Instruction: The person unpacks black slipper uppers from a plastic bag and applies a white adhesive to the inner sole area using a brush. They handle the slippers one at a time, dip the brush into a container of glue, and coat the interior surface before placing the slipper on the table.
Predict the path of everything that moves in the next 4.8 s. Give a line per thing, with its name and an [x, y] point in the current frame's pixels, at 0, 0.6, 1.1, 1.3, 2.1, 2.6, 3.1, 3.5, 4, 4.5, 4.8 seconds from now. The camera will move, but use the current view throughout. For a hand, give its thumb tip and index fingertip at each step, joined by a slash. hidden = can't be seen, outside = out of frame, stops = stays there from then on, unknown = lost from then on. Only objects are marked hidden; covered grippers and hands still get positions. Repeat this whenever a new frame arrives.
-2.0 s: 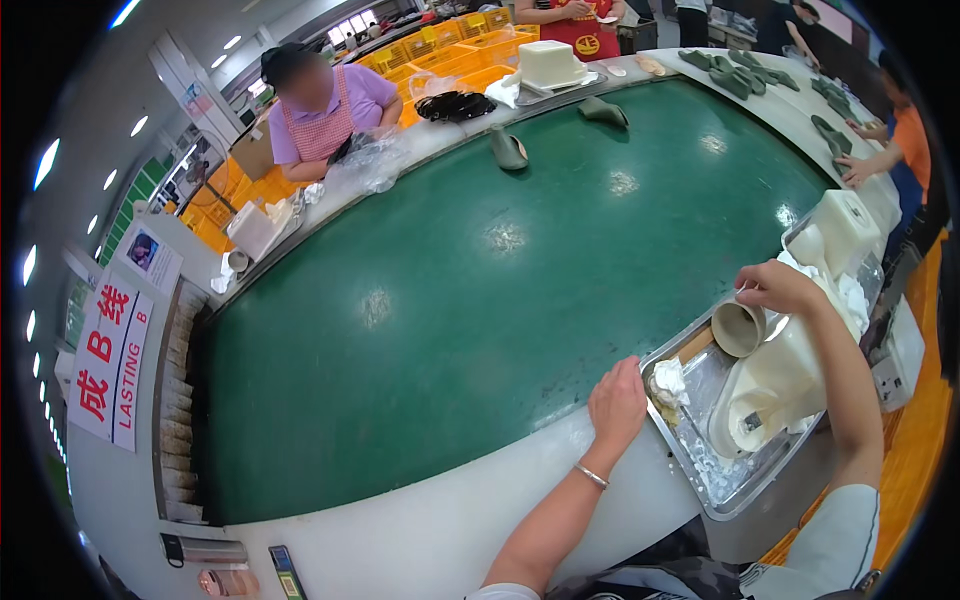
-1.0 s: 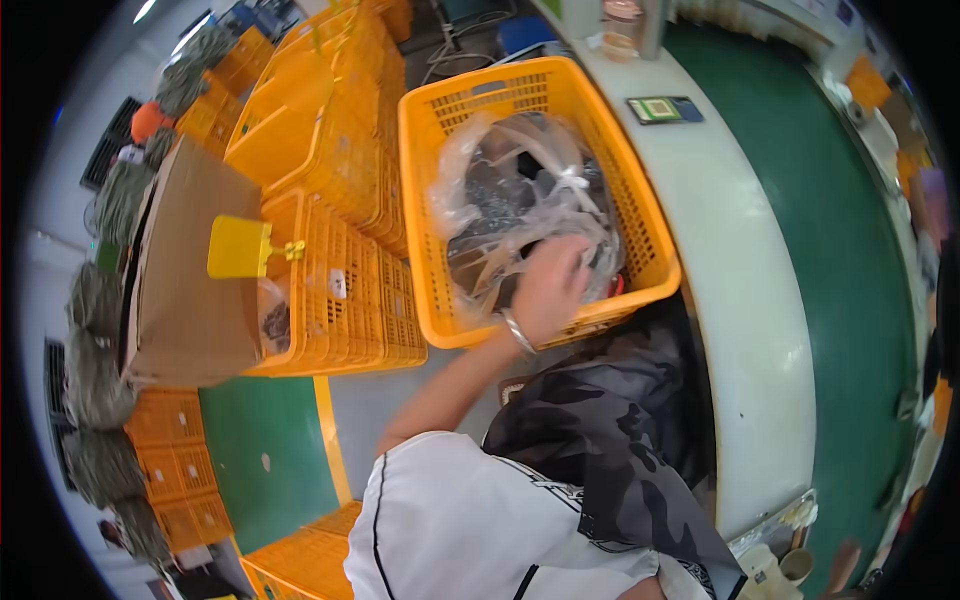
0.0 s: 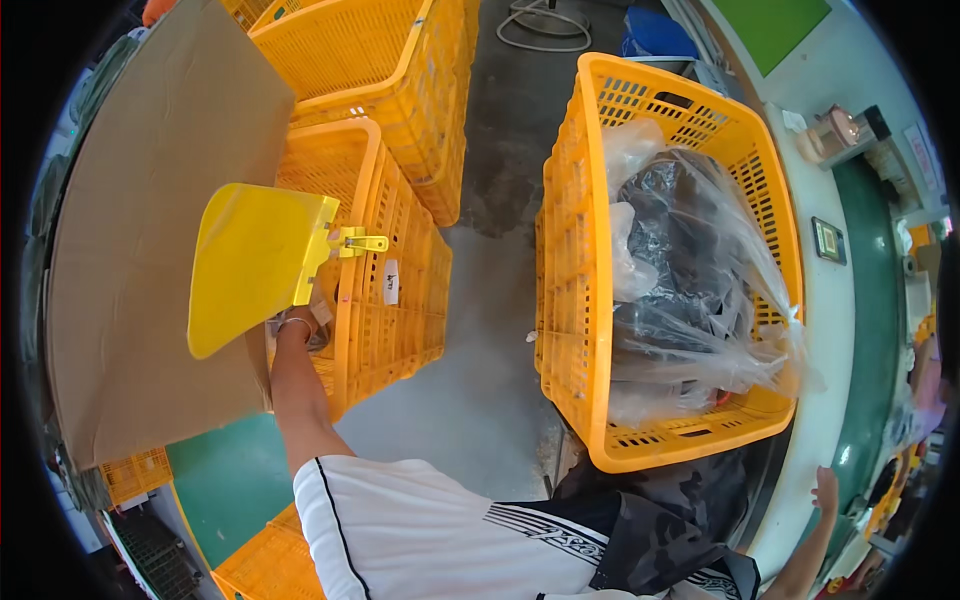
clear plastic bag with white label: [307, 322] [315, 306] [297, 288] [301, 287] [308, 275] [274, 353] outside hidden hidden [851, 556] [851, 512]
stack of glossy black slipper uppers: hidden hidden hidden hidden hidden [291, 313] [537, 527] [820, 583] [816, 535] [811, 508] [806, 501]
left hand: [309, 317]/[307, 308] [305, 325]/[301, 318] [309, 318]/[306, 312] [317, 308]/[314, 302] [295, 273]/[293, 264] [194, 381]/[195, 362] unknown
right hand: [821, 467]/[818, 471] [826, 479]/[823, 482] [827, 496]/[825, 498] [830, 493]/[830, 495] [836, 470]/[835, 470] [830, 448]/[825, 450] [833, 449]/[833, 441] [785, 512]/[782, 472] [826, 537]/[831, 534] [797, 540]/[811, 536] [826, 530]/[834, 530]

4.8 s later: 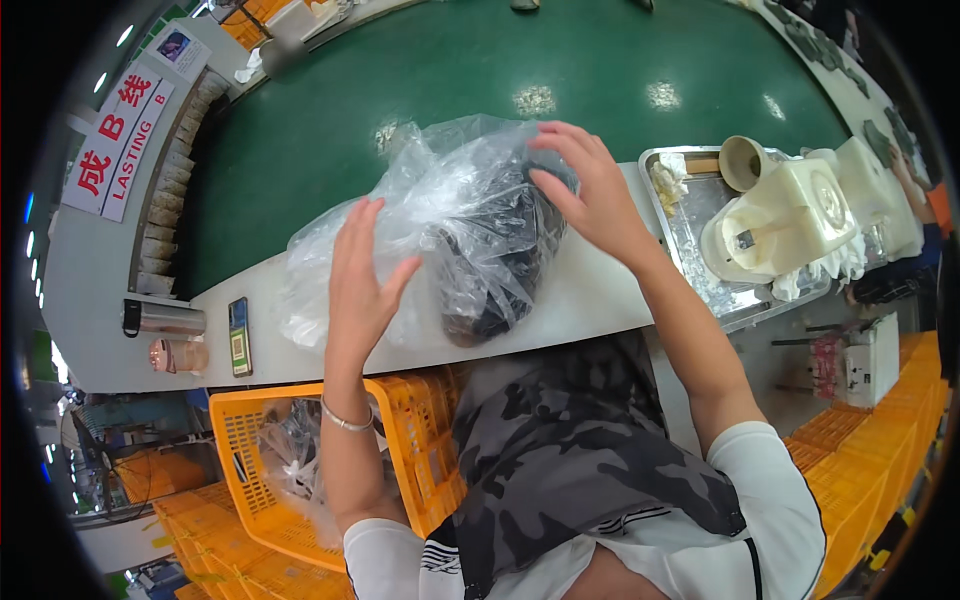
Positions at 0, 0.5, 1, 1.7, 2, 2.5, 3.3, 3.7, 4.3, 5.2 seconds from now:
clear plastic bag with white label: [435, 237] [419, 261] [426, 251] [462, 246] [488, 250] [545, 230] [498, 266] [490, 320] [503, 286] [511, 263]
stack of glossy black slipper uppers: [502, 247] [484, 269] [525, 266] [537, 255] stops
left hand: [411, 255]/[387, 208] [361, 265]/[356, 236] [371, 296]/[373, 272] [189, 287]/[183, 276] [332, 275]/[245, 245] [510, 286]/[516, 236] [507, 427]/[539, 400] [482, 438]/[505, 413] [455, 271]/[436, 215] [453, 382]/[430, 291]
right hand: [540, 177]/[540, 145] [507, 288]/[503, 247] [464, 272]/[453, 255] [708, 178]/[696, 163] [720, 195]/[719, 164] [744, 263]/[737, 242] [597, 329]/[588, 293] [643, 323]/[645, 291] [613, 301]/[607, 239] [649, 241]/[630, 225]

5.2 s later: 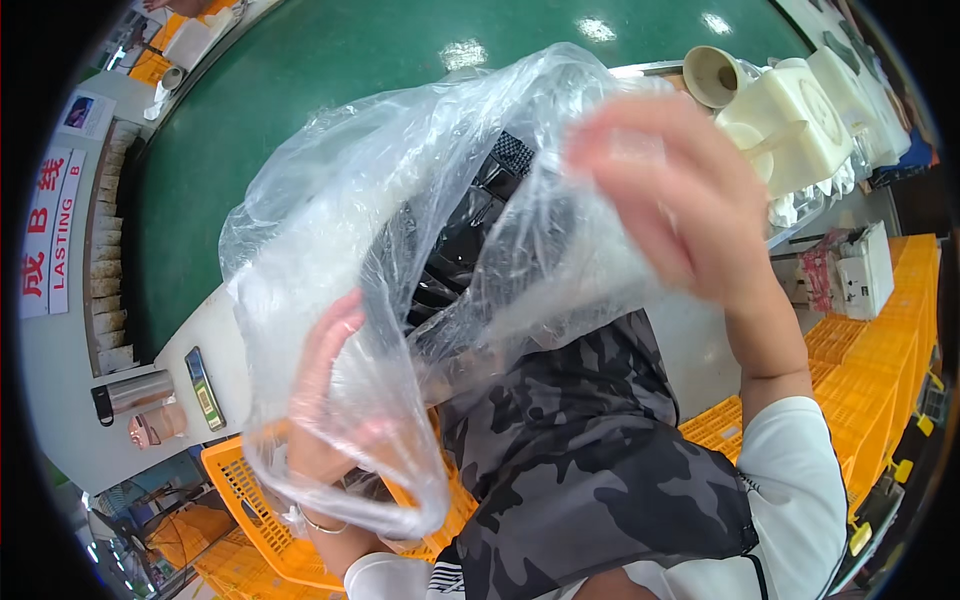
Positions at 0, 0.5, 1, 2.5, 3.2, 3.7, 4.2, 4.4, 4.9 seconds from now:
clear plastic bag with white label: [435, 262] [475, 258] [476, 207] [347, 272] [294, 370] [385, 230] [167, 139] [149, 154] [204, 390]
stack of glossy black slipper uppers: [465, 225] [465, 225] [465, 225] [464, 248] [373, 332] [408, 302] [423, 255] [389, 305] [592, 410]
left hand: [412, 420]/[355, 314] [274, 375]/[241, 291] [379, 358]/[320, 262] [335, 476]/[246, 405] [194, 404]/[151, 423] [117, 379]/[107, 372] unknown
right hand: [627, 186]/[597, 171] [530, 546]/[502, 529] [563, 471]/[546, 425] [492, 244]/[469, 180] [587, 295]/[537, 173] [780, 39]/outside unknown

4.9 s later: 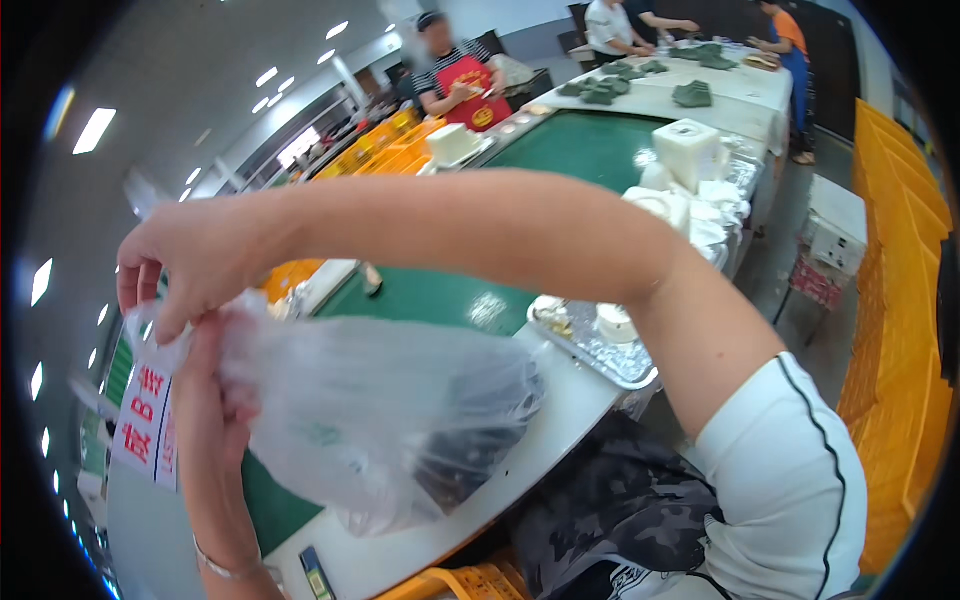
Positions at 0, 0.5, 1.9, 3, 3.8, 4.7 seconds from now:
clear plastic bag with white label: [382, 412] [409, 409] [417, 443] [430, 513] [505, 465] [458, 472]
stack of glossy black slipper uppers: [480, 427] [500, 404] [478, 437] [482, 482] [457, 484] hidden
left hand: [210, 318]/[230, 317] [214, 400]/[240, 372] [303, 531]/[305, 510] [395, 561]/[367, 560] [603, 512]/[588, 515] [380, 507]/[388, 511]
right hand: [166, 339]/[144, 311] [222, 290]/[228, 302] [330, 354]/[327, 340] [539, 536]/[518, 534] [520, 479]/[503, 471] [482, 465]/[472, 468]

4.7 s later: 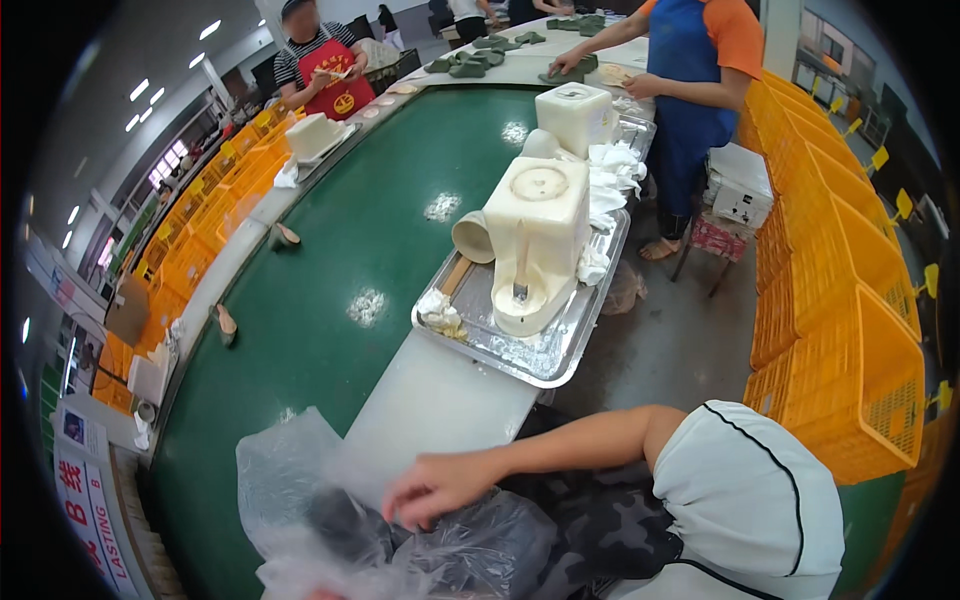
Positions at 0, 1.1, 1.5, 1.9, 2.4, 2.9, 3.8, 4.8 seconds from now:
clear plastic bag with white label: [382, 525] [406, 464] [403, 462] [403, 464] [408, 468] [374, 489] [320, 507] [294, 543]
stack of glossy black slipper uppers: hidden hidden hidden hidden hidden [444, 519] [404, 494] [360, 560]
left hand: [320, 589]/[330, 590] [399, 475]/[392, 487] [397, 477]/[392, 483] [400, 478]/[395, 483] [405, 483]/[397, 481] [309, 472]/[319, 486] [296, 532]/[247, 513] [252, 599]/[241, 598]
right hand: [406, 517]/[396, 520] [358, 431]/[363, 428] [356, 427]/[360, 426] [358, 430]/[358, 427] [361, 431]/[360, 427] [369, 367]/[363, 361] [284, 469]/[242, 478] [328, 500]/[285, 516]

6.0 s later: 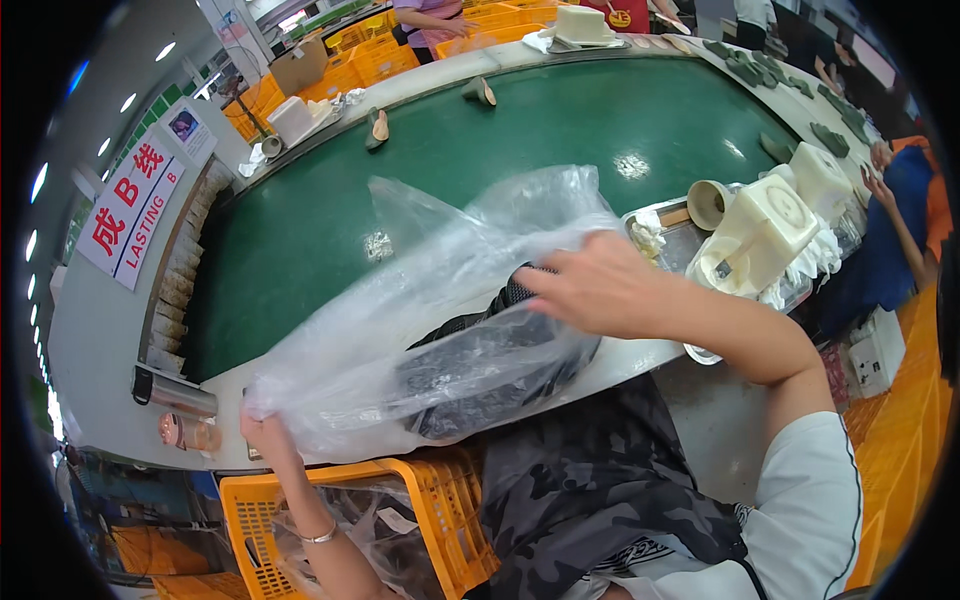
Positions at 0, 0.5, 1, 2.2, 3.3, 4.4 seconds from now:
clear plastic bag with white label: [435, 330] [489, 359] [482, 346] [446, 345] [342, 356] [342, 356]
stack of glossy black slipper uppers: [510, 345] [510, 345] [510, 345] [736, 214] [557, 317] [541, 327]
left hand: [260, 398]/[261, 388] [344, 444]/[299, 384] [378, 356]/[370, 328] [412, 411]/[384, 378] [552, 382]/[507, 342] [528, 414]/[482, 362]
right hand: [541, 314]/[538, 285] [612, 363]/[573, 299] [547, 282]/[530, 252] [696, 330]/[659, 269] [562, 378]/[552, 341] [566, 377]/[548, 348]

